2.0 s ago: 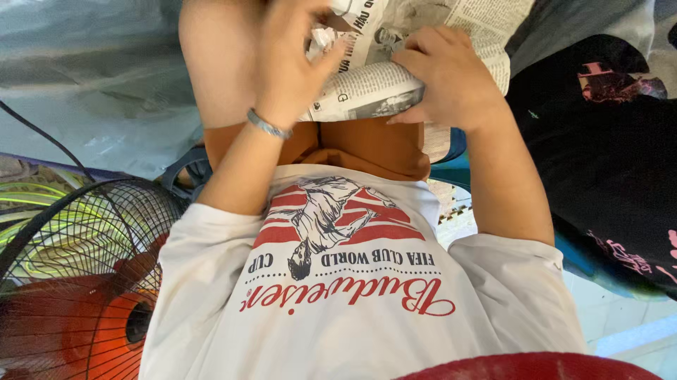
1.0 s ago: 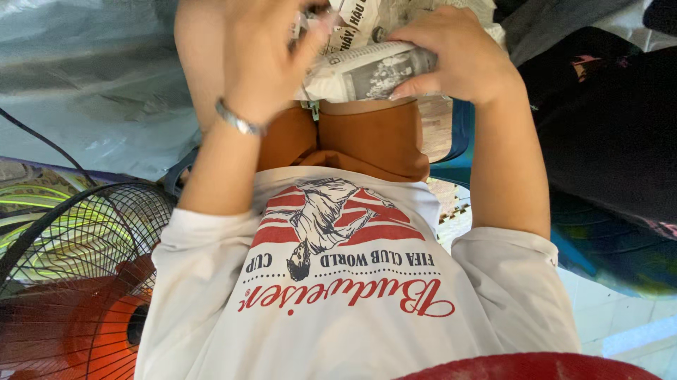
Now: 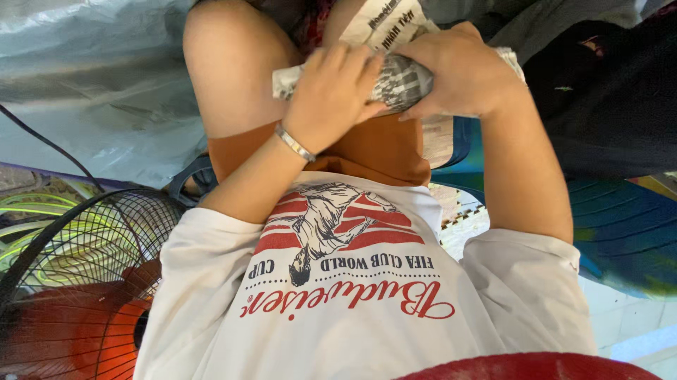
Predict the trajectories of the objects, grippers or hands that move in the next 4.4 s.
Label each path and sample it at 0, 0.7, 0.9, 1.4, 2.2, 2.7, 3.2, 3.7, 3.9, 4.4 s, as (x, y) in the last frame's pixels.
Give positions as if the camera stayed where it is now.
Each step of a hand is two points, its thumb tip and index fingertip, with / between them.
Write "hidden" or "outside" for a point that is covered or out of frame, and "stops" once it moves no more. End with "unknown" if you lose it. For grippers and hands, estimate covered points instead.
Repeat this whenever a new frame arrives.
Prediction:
newspaper-wrapped bundle: (394, 79) (401, 62) (397, 75) (402, 72) (397, 123) (425, 86) (414, 98) (381, 107) (374, 113) (366, 115)
left hand: (377, 116)/(378, 55) (370, 80)/(385, 20) (369, 83)/(392, 32) (369, 82)/(397, 30) (377, 99)/(397, 91) (369, 131)/(358, 72) (382, 148)/(371, 75) (362, 135)/(355, 71) (356, 133)/(353, 71) (349, 131)/(351, 73)
right hand: (410, 118)/(396, 54) (409, 101)/(417, 34) (406, 110)/(414, 54) (407, 116)/(428, 64) (391, 113)/(365, 112) (450, 122)/(463, 66) (457, 101)/(493, 70) (425, 109)/(428, 113) (432, 106)/(467, 85) (412, 111)/(437, 96)

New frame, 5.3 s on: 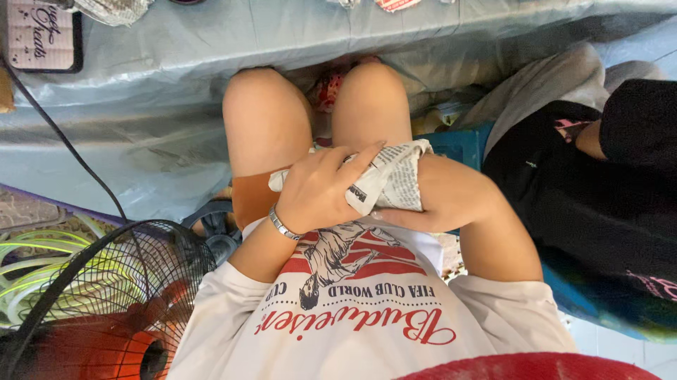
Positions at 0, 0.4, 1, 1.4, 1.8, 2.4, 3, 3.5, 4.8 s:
newspaper-wrapped bundle: (376, 179) (373, 178) (378, 208) (366, 190) (367, 125) (389, 151) (323, 142) (443, 136) outside
left hand: (373, 189)/(379, 142) (374, 197)/(372, 143) (360, 243)/(383, 172) (355, 206)/(372, 155) (380, 175)/(348, 111) (325, 176)/(372, 137) (352, 165)/(326, 115) (286, 39)/outside unknown
right hand: (386, 218)/(376, 201) (380, 220)/(370, 204) (431, 190)/(415, 147) (410, 167)/(410, 158) (412, 176)/(409, 98) (440, 137)/(433, 101) (385, 167)/(398, 130) (524, 150)/(544, 110) outside

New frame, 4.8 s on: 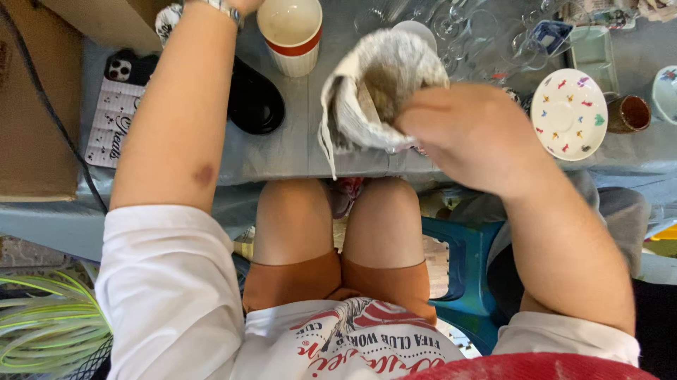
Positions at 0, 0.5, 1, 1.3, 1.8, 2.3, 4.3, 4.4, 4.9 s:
newspaper-wrapped bundle: (379, 93) (366, 92) (362, 85) (369, 101) (313, 157) (316, 138) (301, 116) stops
roll of clear packing tape: hidden hidden hidden hidden hidden hidden (206, 15) (195, 32) (401, 237)
right hand: (422, 142)/(412, 130) (397, 126)/(399, 118) (376, 123)/(390, 94) (415, 133)/(411, 126) (356, 161)/(353, 146) (351, 161)/(360, 118) (336, 202)/(323, 180) (346, 214)/(346, 189) (420, 249)/(390, 230)

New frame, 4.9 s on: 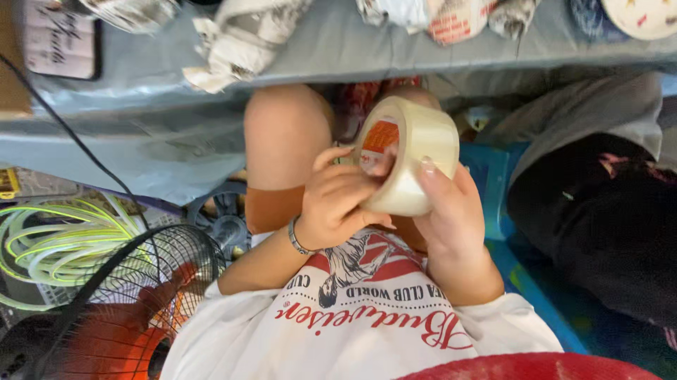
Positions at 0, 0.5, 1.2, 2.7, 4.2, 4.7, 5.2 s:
roll of clear packing tape: (407, 155) (397, 151) (387, 157) (388, 153) (390, 150) (384, 149) (383, 147)
left hand: (386, 219)/(378, 190) (364, 199)/(376, 167) (366, 205)/(372, 161) (385, 219)/(378, 169) (391, 213)/(385, 167) (383, 210)/(378, 164) (381, 207)/(377, 166)
right hand: (427, 167)/(395, 148) (388, 214)/(397, 166) (411, 213)/(393, 182) (417, 225)/(410, 169) (422, 219)/(414, 165) (431, 213)/(405, 169) (422, 210)/(401, 163)

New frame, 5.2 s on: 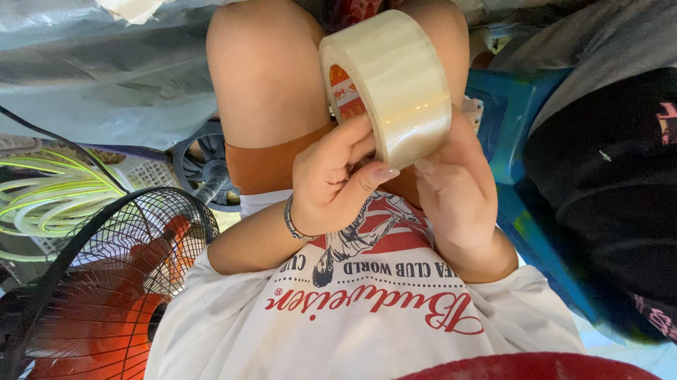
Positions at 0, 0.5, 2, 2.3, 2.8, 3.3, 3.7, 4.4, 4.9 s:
roll of clear packing tape: (386, 91) (387, 87) (409, 137) (408, 131) (405, 125) (413, 115) (406, 111) stops
left hand: (383, 165)/(378, 115) (389, 166)/(385, 113) (387, 102)/(427, 112) (404, 117)/(430, 112) (413, 186)/(415, 108) (423, 173)/(422, 119) (421, 163)/(419, 113) (418, 158)/(419, 113) (412, 153)/(414, 114)
right hand: (431, 169)/(408, 110) (430, 165)/(415, 107) (430, 152)/(433, 147) (447, 149)/(443, 140) (450, 145)/(454, 140) (430, 126)/(425, 80) (427, 119)/(415, 99) (432, 138)/(427, 81) (423, 138)/(421, 89)

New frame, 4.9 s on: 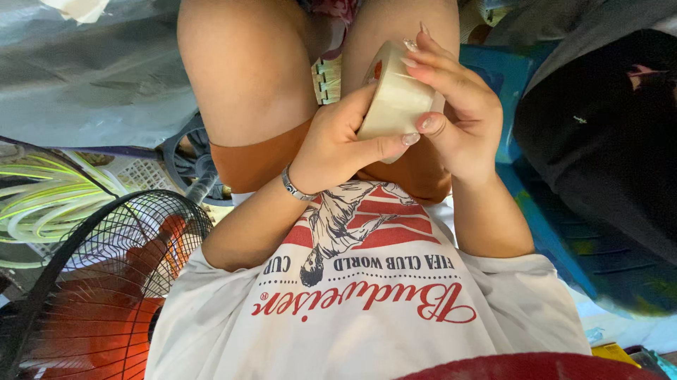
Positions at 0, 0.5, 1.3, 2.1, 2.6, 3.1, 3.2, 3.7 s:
roll of clear packing tape: (399, 100) (403, 97) (391, 111) (399, 98) (392, 104) (400, 95) (402, 93) (393, 135)
left hand: (406, 141)/(407, 99) (407, 151)/(408, 93) (398, 172)/(399, 118) (399, 161)/(403, 103) (401, 162)/(402, 107) (407, 144)/(404, 93) (415, 138)/(400, 83) (413, 128)/(412, 105)
right hand: (417, 125)/(413, 72) (413, 116)/(427, 72) (436, 117)/(438, 107) (431, 198)/(423, 186) (421, 127)/(430, 101) (428, 150)/(425, 136) (440, 150)/(434, 136) (447, 133)/(446, 118)

